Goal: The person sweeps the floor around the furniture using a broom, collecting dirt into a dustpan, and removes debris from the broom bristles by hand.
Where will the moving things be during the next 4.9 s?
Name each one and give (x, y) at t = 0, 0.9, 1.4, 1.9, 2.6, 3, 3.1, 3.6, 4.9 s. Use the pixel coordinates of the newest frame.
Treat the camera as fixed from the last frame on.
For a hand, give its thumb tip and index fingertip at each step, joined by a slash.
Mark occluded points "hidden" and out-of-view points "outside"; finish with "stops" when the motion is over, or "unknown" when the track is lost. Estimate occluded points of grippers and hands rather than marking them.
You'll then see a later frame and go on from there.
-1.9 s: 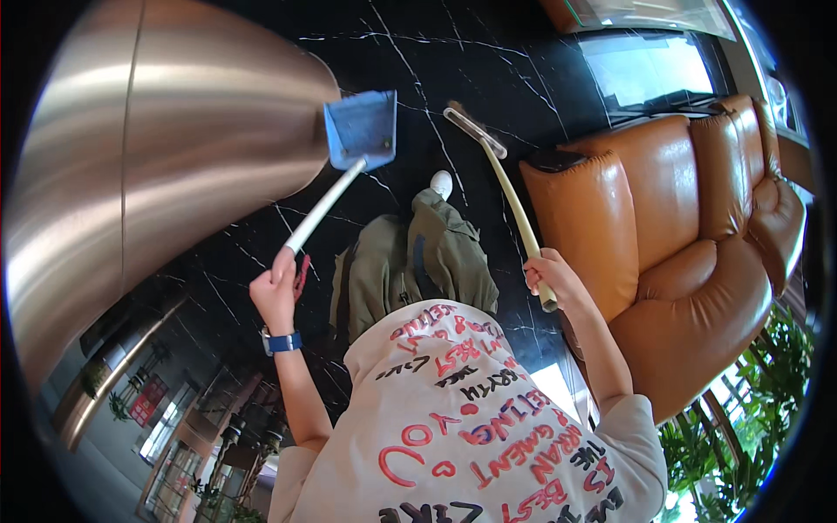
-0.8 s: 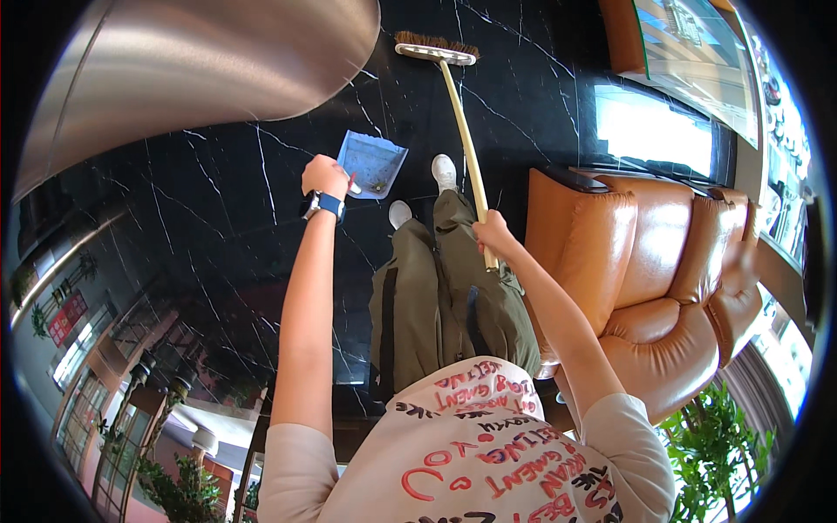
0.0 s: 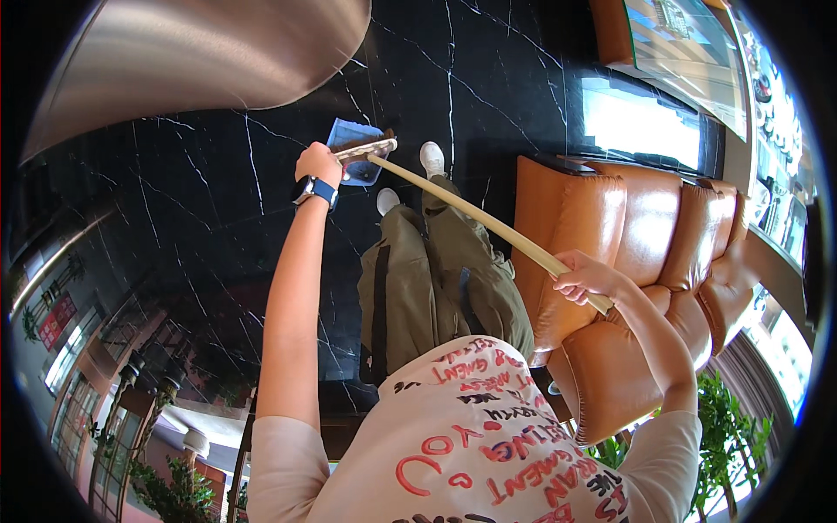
broom with pale yellow handle: (458, 204) (445, 135) (429, 232) (437, 204) (419, 235) (438, 234) (444, 229) (452, 248) (451, 235)
blue long-handled dustpan: (356, 160) (331, 196) (325, 196) (313, 220) (314, 227) (308, 234) (306, 238) (303, 236) (293, 252)
left hand: (330, 156)/(329, 159) (310, 215)/(308, 220) (300, 200)/(297, 202) (290, 235)/(291, 239) (294, 234)/(289, 233) (287, 258)/(287, 257) (287, 257)/(288, 257) (294, 256)/(292, 254) (278, 280)/(276, 281)
right hand: (556, 287)/(560, 279) (474, 220)/(481, 217) (527, 285)/(526, 278) (515, 299)/(515, 290) (524, 293)/(528, 286) (515, 329)/(514, 317) (516, 328)/(515, 318) (504, 336)/(507, 332) (507, 332)/(508, 323)

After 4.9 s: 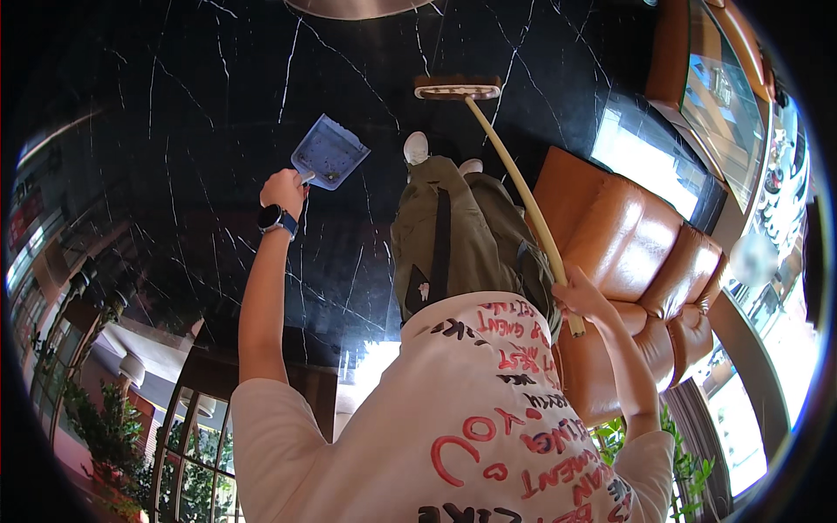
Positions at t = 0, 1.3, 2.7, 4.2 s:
broom with pale yellow handle: (518, 180) (452, 162) (549, 184) (489, 150)
blue long-handled dustpan: (328, 154) (326, 158) (299, 190) (369, 288)
left hand: (300, 180)/(296, 182) (297, 168)/(294, 168) (274, 273)/(279, 281) (382, 373)/(391, 377)
right hand: (550, 288)/(550, 280) (506, 254)/(514, 247) (581, 265)/(586, 266) (570, 151)/(580, 145)

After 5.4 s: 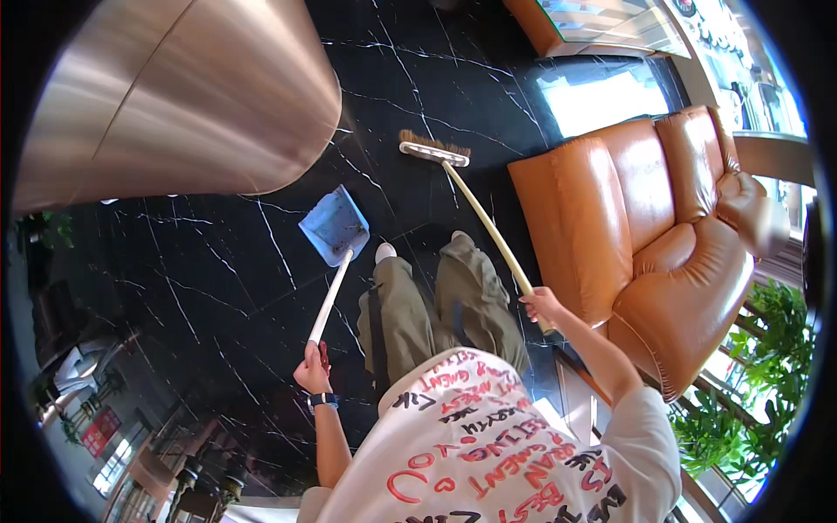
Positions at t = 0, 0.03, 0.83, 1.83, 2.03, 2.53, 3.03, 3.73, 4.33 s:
broom with pale yellow handle: (480, 212) (478, 210) (461, 247) (445, 267) (436, 262) (464, 267) (394, 299) (398, 305) (365, 319)
blue long-handled dustpan: (336, 230) (337, 230) (342, 251) (329, 254) (326, 251) (323, 253) (314, 256) stops
left hand: (315, 342)/(325, 349) (312, 341)/(322, 348) (281, 294)/(272, 295) (275, 281)/(269, 279) (274, 282)/(265, 282) (282, 282)/(268, 285) (283, 279)/(269, 282) (285, 281)/(274, 283) (284, 279)/(277, 279)
right hand: (525, 296)/(532, 299) (515, 297)/(522, 301) (448, 321)/(450, 326) (447, 275)/(435, 280) (430, 265)/(426, 272) (455, 278)/(456, 286) (387, 344)/(396, 342) (397, 343)/(404, 341) (369, 363)/(371, 358)

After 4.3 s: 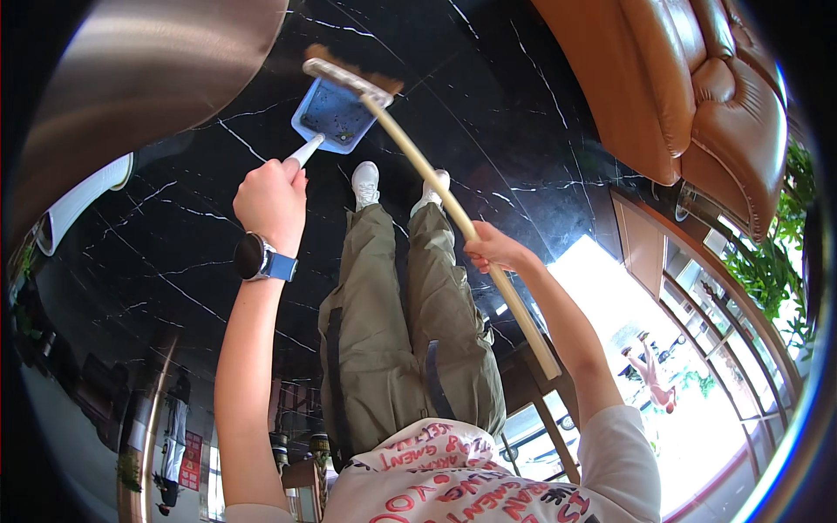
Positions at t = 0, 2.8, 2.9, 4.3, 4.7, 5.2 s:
broom with pale yellow handle: (439, 190) outside hidden hidden hidden hidden
right hand: (467, 250)/(466, 241) outside outside unknown

